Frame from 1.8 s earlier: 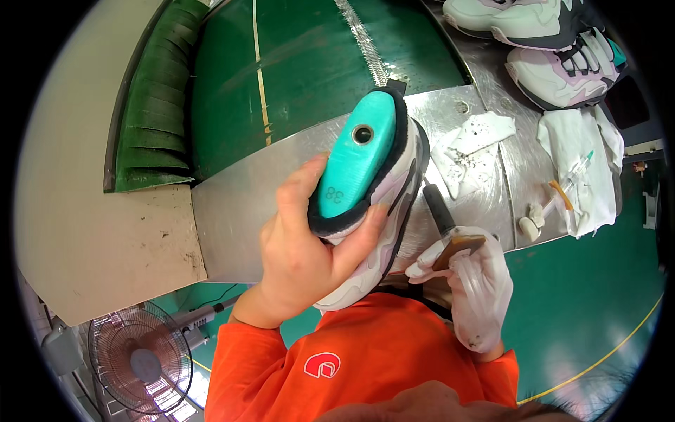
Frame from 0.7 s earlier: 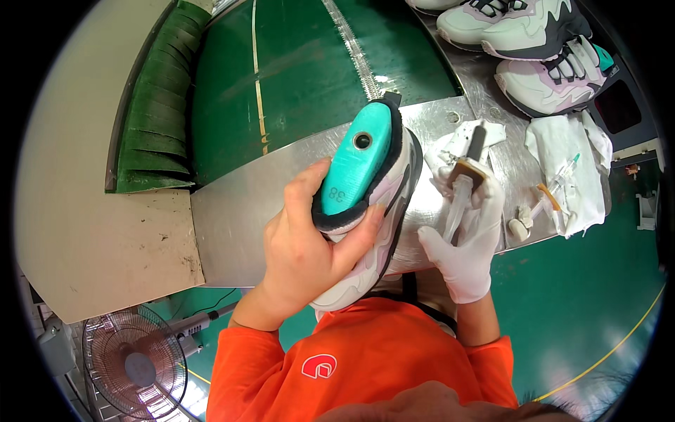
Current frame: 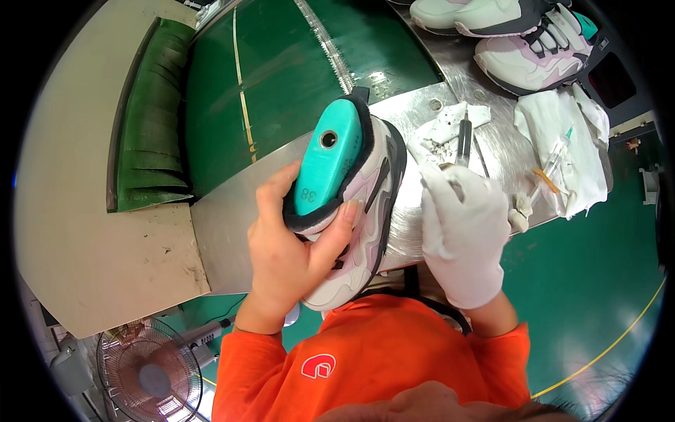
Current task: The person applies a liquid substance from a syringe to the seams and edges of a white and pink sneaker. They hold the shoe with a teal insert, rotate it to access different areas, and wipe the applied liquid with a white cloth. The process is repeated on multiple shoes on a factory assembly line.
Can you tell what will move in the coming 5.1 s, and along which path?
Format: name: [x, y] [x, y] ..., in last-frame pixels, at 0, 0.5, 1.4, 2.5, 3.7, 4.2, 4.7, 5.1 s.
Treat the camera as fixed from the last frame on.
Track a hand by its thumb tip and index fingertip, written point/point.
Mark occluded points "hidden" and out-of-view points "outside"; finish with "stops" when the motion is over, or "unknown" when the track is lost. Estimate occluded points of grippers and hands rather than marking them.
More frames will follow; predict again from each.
white and pink sneaker with teal insert: [348, 203] [347, 201] [352, 206] [268, 241] [270, 232] [273, 231] [270, 230] [261, 230]
syringe with black tip and brown flange: [462, 156] [463, 152] [467, 138] [466, 195] [471, 223] [448, 214] [307, 129] [262, 135]
left hand: [355, 208]/[298, 164] [349, 207]/[303, 164] [352, 205]/[300, 163] [248, 257]/[226, 229] [263, 255]/[228, 225] [266, 265]/[230, 236] [272, 263]/[232, 233] [274, 260]/[230, 230]
right hand: [433, 200]/[427, 172] [412, 194]/[409, 166] [442, 175]/[452, 184] [451, 266]/[471, 183] [455, 297]/[469, 202] [447, 310]/[461, 196] [297, 214]/[339, 104] [256, 195]/[283, 107]

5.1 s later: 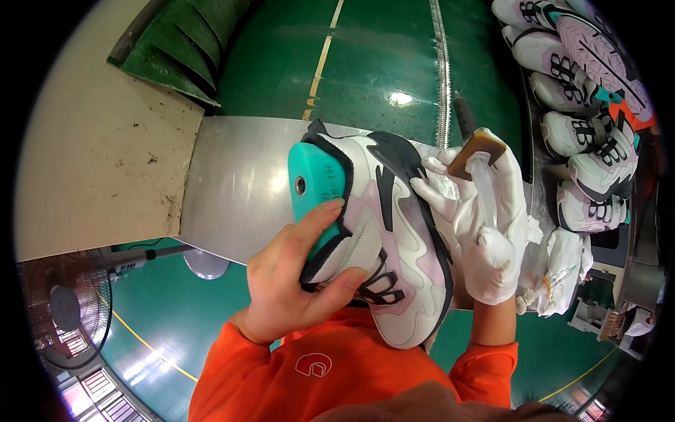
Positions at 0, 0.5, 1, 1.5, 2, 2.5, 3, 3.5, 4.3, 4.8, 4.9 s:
syringe with black tip and brown flange: [476, 155] [481, 129] [515, 281] [505, 295] [478, 252] [477, 250] [480, 251] [508, 156] [508, 220] [494, 231] [494, 231]
left hand: [362, 268]/[332, 209] [363, 264]/[337, 204] [353, 261]/[327, 203] [342, 264]/[315, 205] [355, 267]/[328, 209] [361, 269]/[336, 210] [362, 269]/[335, 210] [347, 262]/[323, 206] [337, 243]/[326, 198] [366, 239]/[359, 139] [388, 259]/[344, 144]
right hand: [477, 230]/[478, 133] [486, 177]/[485, 107] [483, 326]/[520, 265] [512, 377]/[505, 284] [529, 340]/[468, 235] [528, 338]/[470, 231] [528, 340]/[478, 230] [482, 204]/[510, 133] [484, 245]/[507, 222] [587, 260]/[601, 253] [582, 259]/[585, 254]

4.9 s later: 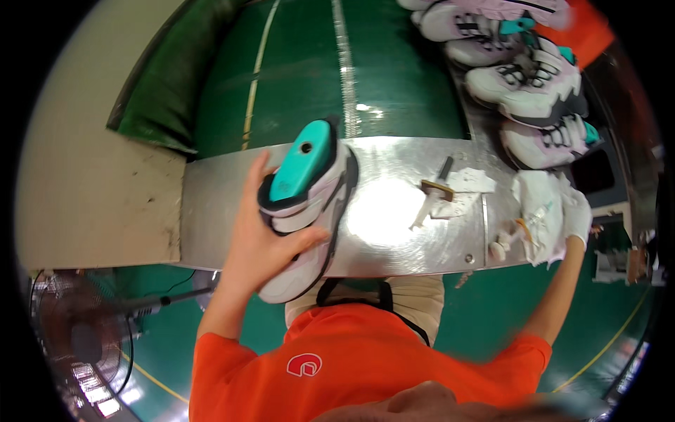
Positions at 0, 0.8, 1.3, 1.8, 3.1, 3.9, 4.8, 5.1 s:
white and pink sneaker with teal insert: [309, 209] [292, 213] stops
small white wiping cloth: [566, 192] [359, 192] [362, 205] [367, 224] [360, 192] [361, 196] [369, 205] [360, 188]
left hand: [325, 231]/[269, 155] [287, 221]/[265, 187] [294, 220]/[271, 183] [287, 219]/[265, 188] [295, 223]/[270, 185] [297, 225]/[267, 174] [286, 218]/[265, 192] [288, 220]/[267, 185]
right hand: [565, 194]/[568, 190] [366, 220]/[357, 191] [359, 228]/[344, 201] [376, 230]/[373, 226] [354, 220]/[349, 206] [359, 223]/[347, 207] [368, 224]/[364, 215] [358, 210]/[354, 196]

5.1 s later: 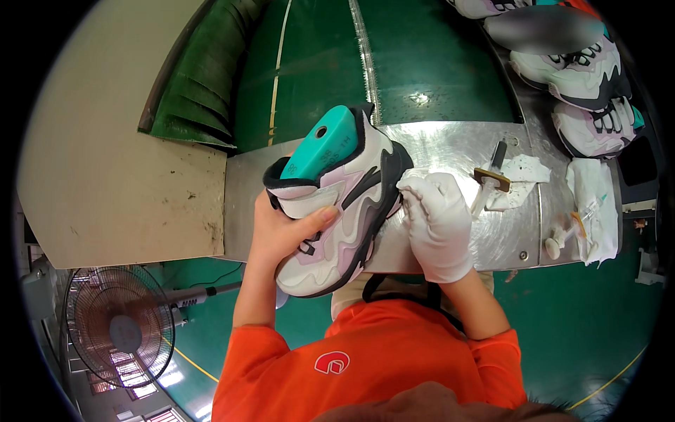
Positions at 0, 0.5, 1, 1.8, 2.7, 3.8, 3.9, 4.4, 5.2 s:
white and pink sneaker with teal insert: [337, 203] [342, 206] [342, 205] [341, 204] [340, 206] [341, 204] [341, 204] [341, 206] [326, 195]
small white wiping cloth: [411, 177] [413, 182] [416, 181] [412, 186] [413, 185] [420, 181] [420, 180] [412, 189] [590, 165]
left hand: [334, 211]/[311, 175] [347, 220]/[318, 163] [345, 218]/[317, 161] [342, 216]/[310, 160] [344, 216]/[318, 168] [343, 215]/[316, 162] [343, 214]/[317, 161] [342, 214]/[317, 164] [291, 184]/[286, 170]
right hand: [409, 201]/[405, 186] [413, 202]/[405, 189] [410, 203]/[408, 190] [409, 211]/[399, 197] [412, 207]/[401, 195] [413, 207]/[409, 190] [412, 207]/[407, 190] [407, 213]/[396, 200] [604, 153]/[616, 151]

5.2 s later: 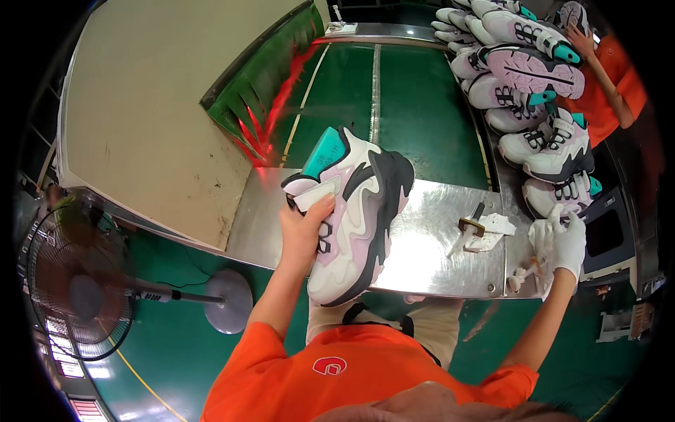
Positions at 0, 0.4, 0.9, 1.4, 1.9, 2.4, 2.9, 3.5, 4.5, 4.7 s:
white and pink sneaker with teal insert: [351, 214] [363, 232] [367, 237] [368, 235] [369, 237] [368, 237] [370, 229] [370, 239] [374, 241] [376, 242]
left hand: [329, 198]/[323, 188] [354, 218]/[342, 206] [369, 227]/[347, 210] [368, 224]/[349, 207] [373, 227]/[352, 207] [370, 225]/[355, 207] [374, 251]/[342, 198] [371, 264]/[338, 206] [378, 253]/[351, 200] [383, 255]/[355, 199]
right hand: [560, 215]/[572, 213] [492, 238]/[504, 207] [417, 241]/[433, 203] [431, 245]/[436, 215] [422, 250]/[415, 222] [437, 242]/[442, 222] [426, 208]/[435, 210] [424, 235]/[426, 223] [438, 238]/[431, 225] [441, 238]/[431, 225]

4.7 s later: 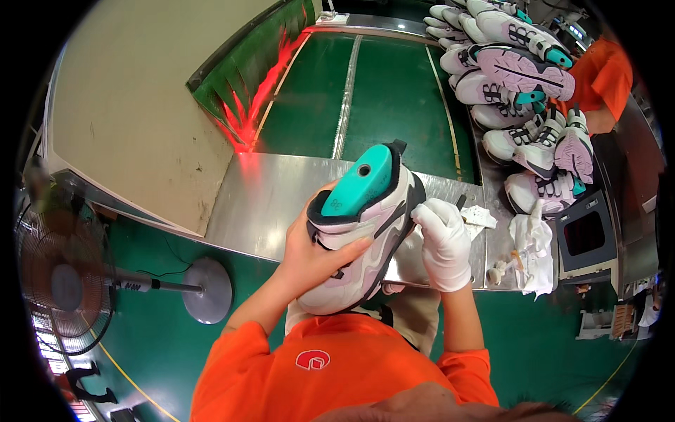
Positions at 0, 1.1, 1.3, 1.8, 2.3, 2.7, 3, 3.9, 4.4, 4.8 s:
white and pink sneaker with teal insert: [361, 229] [352, 227] [350, 227] [353, 229] [355, 228] [346, 220] [349, 219] [350, 224] [351, 222] [349, 206]
left hand: [367, 242]/[340, 185] [347, 211]/[333, 196] [350, 212]/[334, 195] [358, 219]/[340, 197] [355, 217]/[337, 197] [339, 209]/[321, 192] [340, 213]/[322, 195] [327, 213]/[320, 202] [347, 227]/[327, 208] [340, 189]/[325, 177]
right hand: [425, 227]/[416, 214] [412, 221]/[407, 207] [408, 225]/[400, 208] [411, 232]/[401, 217] [426, 226]/[423, 216] [431, 231]/[435, 217] [411, 212]/[419, 201] [408, 211]/[419, 198] [399, 201]/[415, 196] [430, 229]/[443, 214]

